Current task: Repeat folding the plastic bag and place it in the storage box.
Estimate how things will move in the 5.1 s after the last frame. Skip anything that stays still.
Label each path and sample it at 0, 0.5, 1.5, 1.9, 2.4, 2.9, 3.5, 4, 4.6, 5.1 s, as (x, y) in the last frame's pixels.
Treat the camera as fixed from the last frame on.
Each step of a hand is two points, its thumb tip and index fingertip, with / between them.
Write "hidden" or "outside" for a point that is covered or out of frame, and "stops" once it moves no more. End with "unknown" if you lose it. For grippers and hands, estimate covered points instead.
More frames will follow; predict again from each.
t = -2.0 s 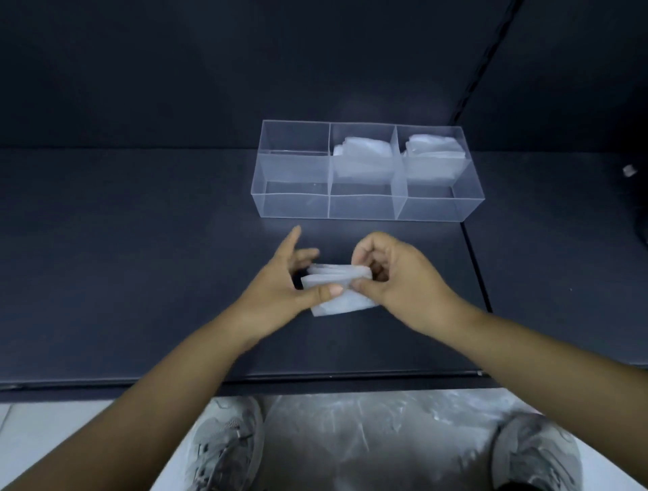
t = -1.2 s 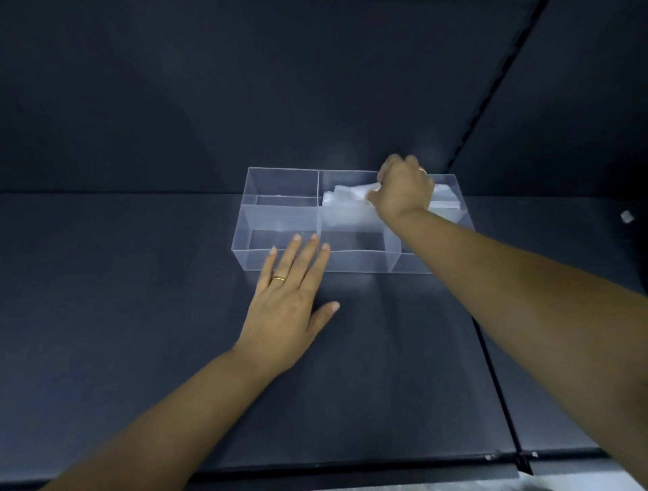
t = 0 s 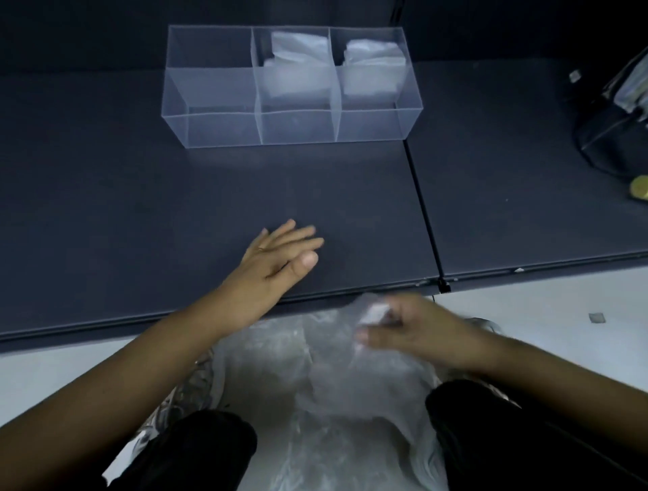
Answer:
translucent plastic bag: (362, 364) (323, 241) (355, 238) (346, 252) (390, 263) (345, 256) (236, 240) (230, 234) (259, 216) (244, 206)
left hand: (316, 255)/(326, 233) (263, 210)/(263, 237) (352, 228)/(308, 159) (280, 214)/(292, 198) (336, 247)/(348, 232) (248, 241)/(260, 229) (194, 178)/(198, 181) (183, 160)/(187, 174) (188, 160)/(194, 174) (194, 263)/(212, 273)
right hand: (348, 336)/(361, 347) (408, 158)/(415, 158) (391, 151)/(378, 176) (380, 207)/(358, 179) (367, 146)/(370, 158) (365, 116)/(379, 126) (343, 178)/(346, 164) (331, 219)/(352, 224) (410, 163)/(414, 150) (236, 294)/(266, 283)

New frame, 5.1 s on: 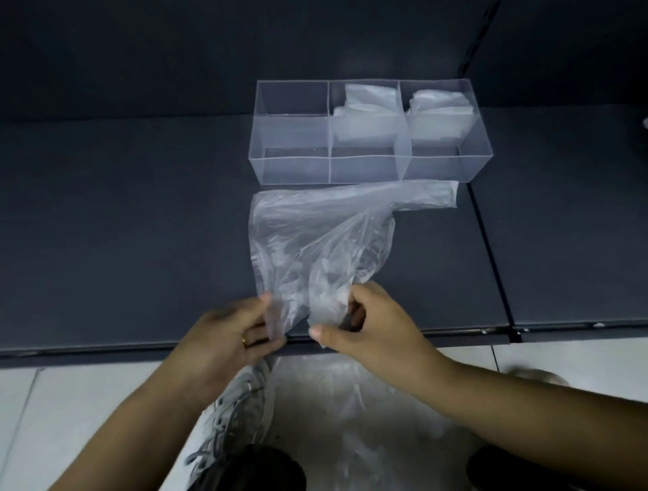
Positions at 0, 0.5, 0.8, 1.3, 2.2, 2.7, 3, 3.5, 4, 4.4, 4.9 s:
translucent plastic bag: (319, 243) (327, 245) (339, 239) (352, 243) (350, 267) (345, 266) (336, 270) (338, 247) (323, 239) (329, 237) (310, 242)
left hand: (270, 294)/(281, 303) (256, 288)/(264, 295) (261, 280)/(267, 284) (284, 303)/(285, 312) (315, 257)/(293, 213) (314, 375)/(318, 318) (308, 353)/(315, 342) (248, 241)/(254, 240) (246, 220)/(238, 244) (298, 256)/(273, 217) (308, 270)/(269, 229)
right hand: (311, 329)/(337, 319) (435, 276)/(423, 274) (485, 274)/(467, 260) (493, 263)/(511, 264) (387, 284)/(397, 244) (396, 359)/(395, 303) (369, 346)/(364, 332) (489, 219)/(488, 229) (438, 181)/(448, 200) (451, 189)/(452, 188) (328, 244)/(333, 200)

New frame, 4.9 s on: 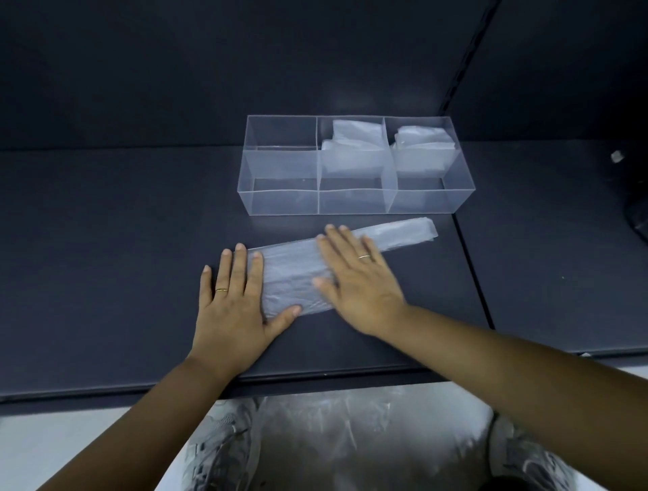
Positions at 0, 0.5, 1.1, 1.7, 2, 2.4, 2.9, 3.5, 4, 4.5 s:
translucent plastic bag: (299, 273) (316, 271) (324, 272) (327, 270) (328, 269) (342, 264) (348, 262) (368, 301) (353, 288) (355, 304)
left hand: (297, 303)/(257, 260) (323, 343)/(307, 278) (309, 308)/(314, 298) (261, 274)/(265, 259) (328, 324)/(303, 273) (327, 328)/(305, 285) (320, 321)/(306, 272) (433, 364)/(433, 301) (360, 282)/(385, 288) (324, 246)/(333, 243)
right hand: (317, 275)/(322, 231) (380, 301)/(381, 292) (346, 324)/(334, 278) (376, 248)/(382, 266) (353, 255)/(345, 227) (399, 283)/(404, 232) (434, 240)/(439, 245) (485, 371)/(470, 347) (376, 328)/(372, 290) (381, 331)/(391, 319)

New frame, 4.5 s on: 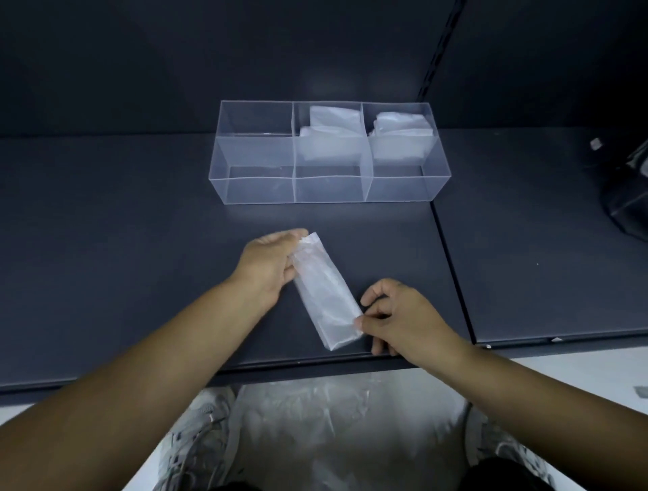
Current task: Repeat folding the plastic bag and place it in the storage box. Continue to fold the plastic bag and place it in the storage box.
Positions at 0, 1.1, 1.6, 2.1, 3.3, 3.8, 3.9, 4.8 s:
translucent plastic bag: (326, 292) (311, 267) (316, 265) (311, 266) (399, 117) stops
left hand: (299, 234)/(308, 231) (294, 248)/(303, 252) (319, 287)/(304, 235) (324, 286)/(288, 232) (329, 212)/(318, 159) (327, 284)/(313, 240) (321, 312)/(306, 269) (339, 361)/(350, 315)
right hand: (355, 319)/(365, 307) (328, 272)/(334, 267) (320, 281)/(333, 263) (321, 275)/(330, 278) (420, 106)/(427, 101) (383, 135)/(384, 130) (375, 184)/(372, 179) (343, 336)/(358, 349)

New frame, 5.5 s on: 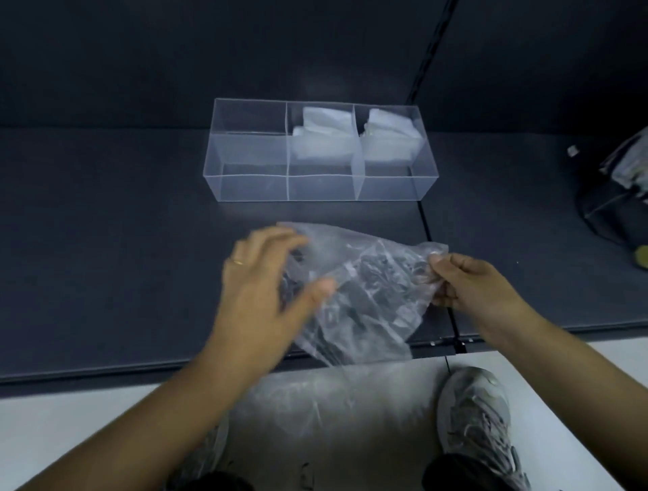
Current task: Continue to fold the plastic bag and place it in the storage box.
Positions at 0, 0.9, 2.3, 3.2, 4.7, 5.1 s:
translucent plastic bag: (359, 289) (401, 240) (290, 286) (298, 263) (314, 276) (306, 291)
left hand: (330, 276)/(308, 238) (251, 219)/(280, 220) (259, 212)/(262, 217) (226, 194)/(227, 201) (247, 343)/(239, 312) (251, 273)/(246, 246)
right hand: (427, 255)/(423, 275) (486, 211)/(507, 198) (401, 209)/(376, 197) (429, 193)/(438, 184) (455, 307)/(459, 288) (359, 279)/(358, 245)

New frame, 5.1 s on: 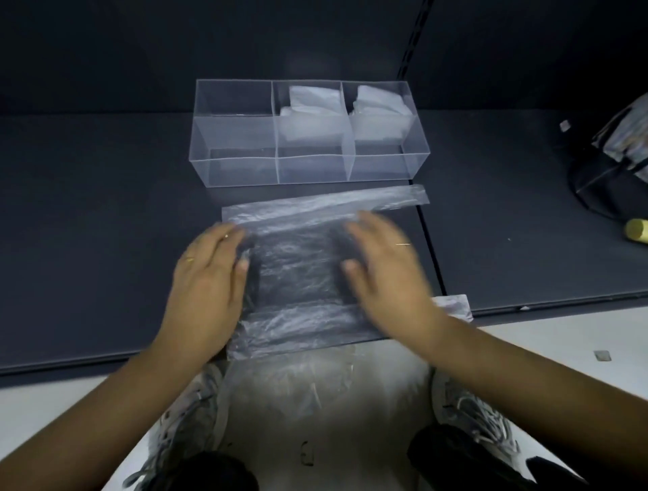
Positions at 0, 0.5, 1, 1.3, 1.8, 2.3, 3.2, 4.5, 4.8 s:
translucent plastic bag: (299, 273) (309, 270) (298, 269) (286, 266) (291, 249) (289, 240) (293, 245) (283, 239) (299, 234)
left hand: (242, 258)/(236, 231) (261, 259)/(241, 215) (250, 370)/(272, 335) (243, 332)/(262, 327) (192, 248)/(206, 249) (216, 226)/(211, 217) (268, 280)/(221, 225) (204, 240)/(208, 243) (271, 259)/(268, 231)
right hand: (351, 260)/(349, 226) (385, 278)/(395, 243) (315, 378)/(309, 317) (347, 321)/(346, 316) (432, 214)/(434, 238) (395, 185)/(403, 202) (364, 227)/(367, 191) (343, 223)/(349, 236) (339, 219)/(347, 231)

